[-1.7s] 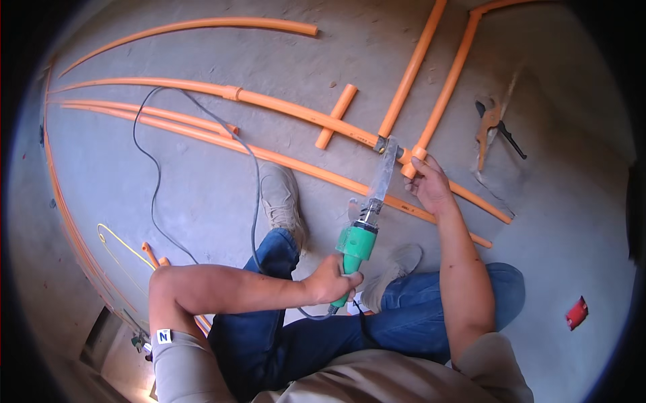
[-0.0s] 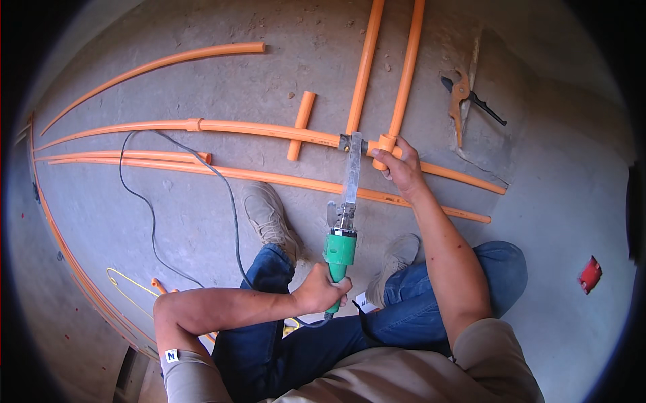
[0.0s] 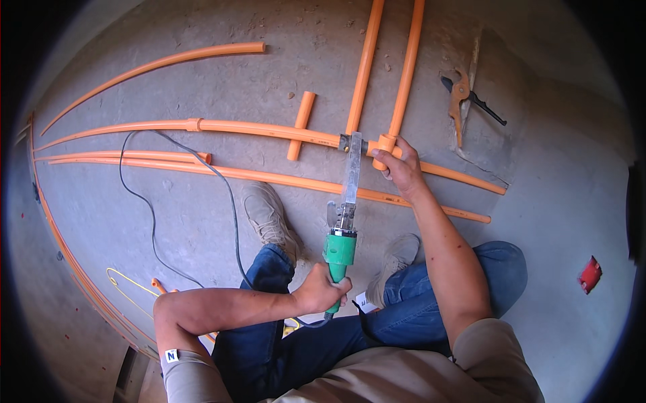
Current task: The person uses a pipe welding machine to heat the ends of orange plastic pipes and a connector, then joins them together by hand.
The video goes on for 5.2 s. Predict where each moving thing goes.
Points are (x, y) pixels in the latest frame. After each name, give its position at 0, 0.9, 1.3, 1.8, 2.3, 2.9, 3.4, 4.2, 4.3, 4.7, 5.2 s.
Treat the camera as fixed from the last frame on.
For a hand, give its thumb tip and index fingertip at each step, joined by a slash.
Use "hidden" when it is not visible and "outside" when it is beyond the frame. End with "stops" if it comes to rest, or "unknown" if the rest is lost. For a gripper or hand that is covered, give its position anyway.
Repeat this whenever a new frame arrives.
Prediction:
green pipe welding machine: (343, 230) (342, 231) (342, 231) (343, 231) (341, 229) (340, 209) stops
orange cross pipe connector: (384, 151) (382, 149) (383, 148) (385, 147) (386, 147) (385, 133) (383, 134) stops
left hand: (348, 280)/(344, 289) (348, 282)/(344, 291) (349, 282)/(345, 291) (347, 282)/(343, 293) (346, 280)/(340, 289) (346, 247)/(339, 252) (346, 242)/(333, 235) (303, 127)/(298, 122) (300, 125)/(298, 123) stops

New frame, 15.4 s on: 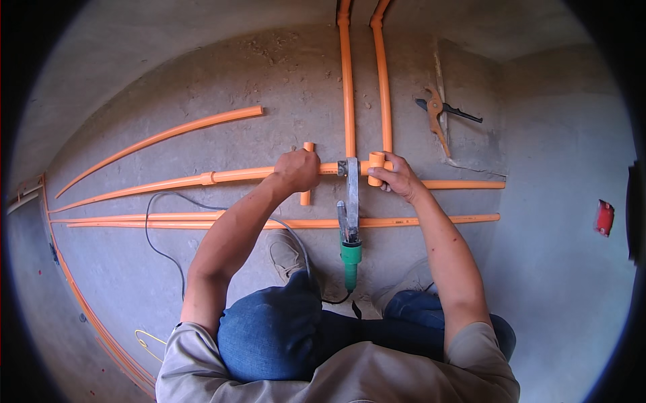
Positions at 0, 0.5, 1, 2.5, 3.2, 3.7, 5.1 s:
green pipe welding machine: (351, 234) (351, 234) (351, 234) (357, 225) (502, 176) (495, 135) (492, 139)
orange cross pipe connector: (376, 168) (375, 168) (377, 168) (350, 278) (475, 217) (486, 164) (362, 184)
left hand: (312, 171)/(309, 167) (311, 171)/(309, 167) (311, 170)/(309, 168) (307, 148)/(303, 145) (312, 150)/(304, 146) (309, 163)/(301, 159) (313, 179)/(304, 176)
right hand: (368, 167)/(370, 157) (368, 166)/(369, 160) (371, 160)/(372, 164) (347, 282)/(346, 269) (477, 215)/(472, 204) (491, 159)/(483, 154) (362, 177)/(354, 173)

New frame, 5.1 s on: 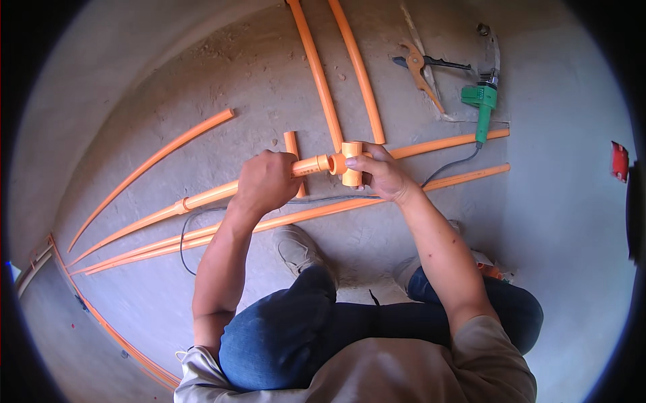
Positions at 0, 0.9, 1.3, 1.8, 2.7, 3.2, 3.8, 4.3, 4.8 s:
long orange pipe with coupling: (182, 206) (181, 207) (180, 211) (182, 212) (195, 212) (209, 206) stops
short orange pipe piece: (295, 164) (295, 164) (295, 164) (295, 164) (295, 164) (296, 163) (265, 96) stops
left hand: (298, 170)/(289, 169) (298, 173)/(293, 173) (299, 182)/(294, 179) (301, 184)/(297, 183) (307, 184)/(302, 184) (305, 148)/(286, 154) (312, 179)/(296, 172) (308, 181)/(304, 172) (313, 182)/(303, 177)
right hand: (348, 157)/(341, 154) (339, 155)/(340, 153) (337, 161)/(339, 161) (336, 165)/(337, 164) (337, 168)/(339, 164) (340, 177)/(342, 168) (339, 177)/(346, 163) (341, 178)/(342, 158) (340, 180)/(342, 159)

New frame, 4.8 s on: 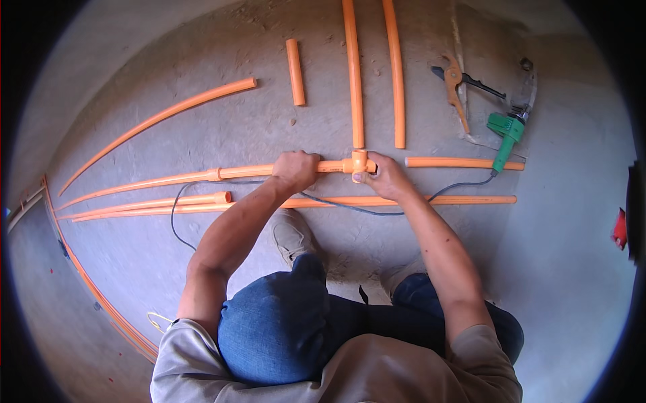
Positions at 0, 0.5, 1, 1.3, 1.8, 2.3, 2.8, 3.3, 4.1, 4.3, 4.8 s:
left hand: (324, 170)/(315, 163) (323, 170)/(316, 163) (334, 169)/(315, 162) (333, 170)/(314, 162) (330, 169)/(314, 160) (324, 167)/(316, 155) (325, 168)/(318, 154) (318, 168)/(311, 154) (257, 171)/(250, 156) (296, 169)/(293, 151) (317, 170)/(309, 156)
right hand: (354, 175)/(359, 154) (354, 176)/(362, 155) (356, 173)/(374, 166) (356, 172)/(374, 166) (356, 173)/(376, 166) (356, 171)/(377, 165) (356, 170)/(379, 163) stops

